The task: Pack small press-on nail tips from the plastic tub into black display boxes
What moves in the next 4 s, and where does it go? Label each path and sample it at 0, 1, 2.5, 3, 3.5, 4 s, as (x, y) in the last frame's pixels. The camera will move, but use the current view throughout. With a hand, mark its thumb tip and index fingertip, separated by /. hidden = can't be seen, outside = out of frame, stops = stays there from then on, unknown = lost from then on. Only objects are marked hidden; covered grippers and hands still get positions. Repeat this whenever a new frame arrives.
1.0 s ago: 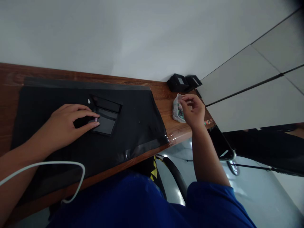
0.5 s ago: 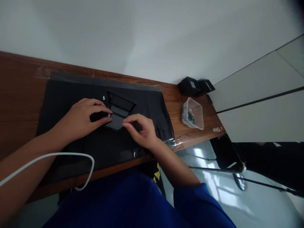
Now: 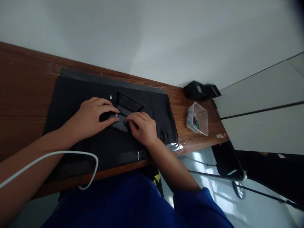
small glittery press-on nail tip: (125, 122) (124, 120) (119, 116) (119, 115) (118, 116) hidden
left hand: (120, 116)/(119, 113) (119, 117)/(117, 113) (117, 116)/(118, 113) (115, 115)/(116, 111) (114, 114)/(114, 110) (113, 115)/(113, 111)
right hand: (129, 119)/(124, 120) (128, 125)/(125, 124) (119, 132)/(117, 123) (119, 130)/(115, 118) (117, 133)/(115, 122) (118, 134)/(116, 124)

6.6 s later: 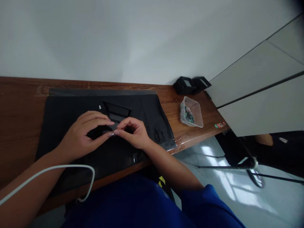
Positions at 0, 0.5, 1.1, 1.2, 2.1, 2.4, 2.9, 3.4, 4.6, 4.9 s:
left hand: (111, 129)/(113, 125) (110, 129)/(115, 129) (113, 130)/(116, 129) (112, 129)/(115, 128) (111, 127)/(114, 124) (112, 129)/(112, 122) (110, 130)/(111, 132) (108, 129)/(110, 132) (111, 131)/(111, 130) (111, 132)/(113, 132)
right hand: (110, 136)/(117, 130) (108, 132)/(115, 131) (108, 130)/(119, 134) (110, 128)/(118, 134) (115, 129)/(111, 130) (115, 130)/(108, 128) (112, 133)/(107, 128) (111, 137)/(107, 128) (110, 138)/(109, 133) (110, 139)/(111, 135)

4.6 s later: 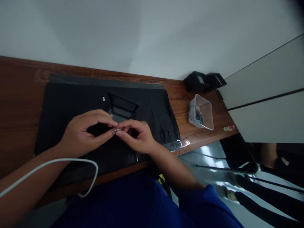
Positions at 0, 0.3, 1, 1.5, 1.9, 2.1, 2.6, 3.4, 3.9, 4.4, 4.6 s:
small glittery press-on nail tip: (118, 130) (117, 132) (116, 134) (117, 133) (116, 134) (117, 133) (116, 133) (114, 137) stops
left hand: (115, 127)/(115, 127) (116, 129)/(118, 129) (115, 129)/(116, 135) (116, 129)/(118, 135) (115, 130)/(117, 136) (115, 129)/(116, 134) (116, 130)/(114, 132) (114, 132)/(117, 130) stops
right hand: (114, 135)/(112, 129) (114, 136)/(114, 131) (113, 135)/(116, 120) (116, 135)/(117, 124) (114, 137)/(116, 126) (114, 138)/(116, 129) (116, 136)/(114, 134) (114, 139)/(113, 138) stops

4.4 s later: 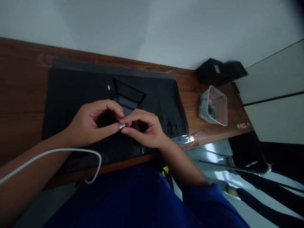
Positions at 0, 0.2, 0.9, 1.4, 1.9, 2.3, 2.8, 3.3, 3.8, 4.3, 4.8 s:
small glittery press-on nail tip: (122, 126) (121, 127) (123, 128) (125, 126) (125, 127) (126, 127) (126, 128) (125, 127) (130, 119) (132, 117) (129, 121)
left hand: (122, 123)/(122, 118) (121, 122)/(122, 119) (122, 125)/(125, 111) (124, 123)/(126, 105) (127, 126)/(129, 114) (127, 126)/(129, 116) (126, 126)/(128, 118) (125, 126)/(127, 119) (123, 118)/(123, 118) (123, 121)/(121, 120) (127, 124)/(126, 118)
right hand: (120, 131)/(119, 125) (121, 130)/(119, 127) (120, 132)/(120, 128) (121, 133)/(121, 125) (121, 135)/(120, 124) (120, 134)/(120, 123) (121, 136)/(122, 125) (123, 135)/(124, 125) (127, 126)/(130, 116) (127, 124)/(132, 114) (123, 129)/(128, 119)

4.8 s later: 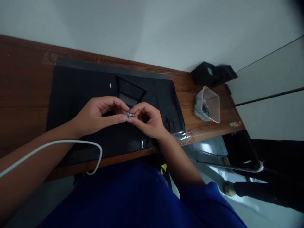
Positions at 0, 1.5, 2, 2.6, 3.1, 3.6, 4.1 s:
small glittery press-on nail tip: (130, 115) (126, 116) (140, 114) (211, 101) hidden hidden hidden
left hand: (128, 118)/(127, 112) (128, 116)/(125, 116) (119, 113)/(119, 106) (123, 113)/(124, 109) (122, 114)/(124, 111) (124, 112)/(124, 107) (118, 105)/(117, 98)
right hand: (125, 122)/(129, 114) (121, 121)/(120, 114) (140, 116)/(139, 112) (212, 101)/(213, 104) (211, 101)/(210, 103) (199, 106)/(199, 103) (203, 105)/(203, 104)

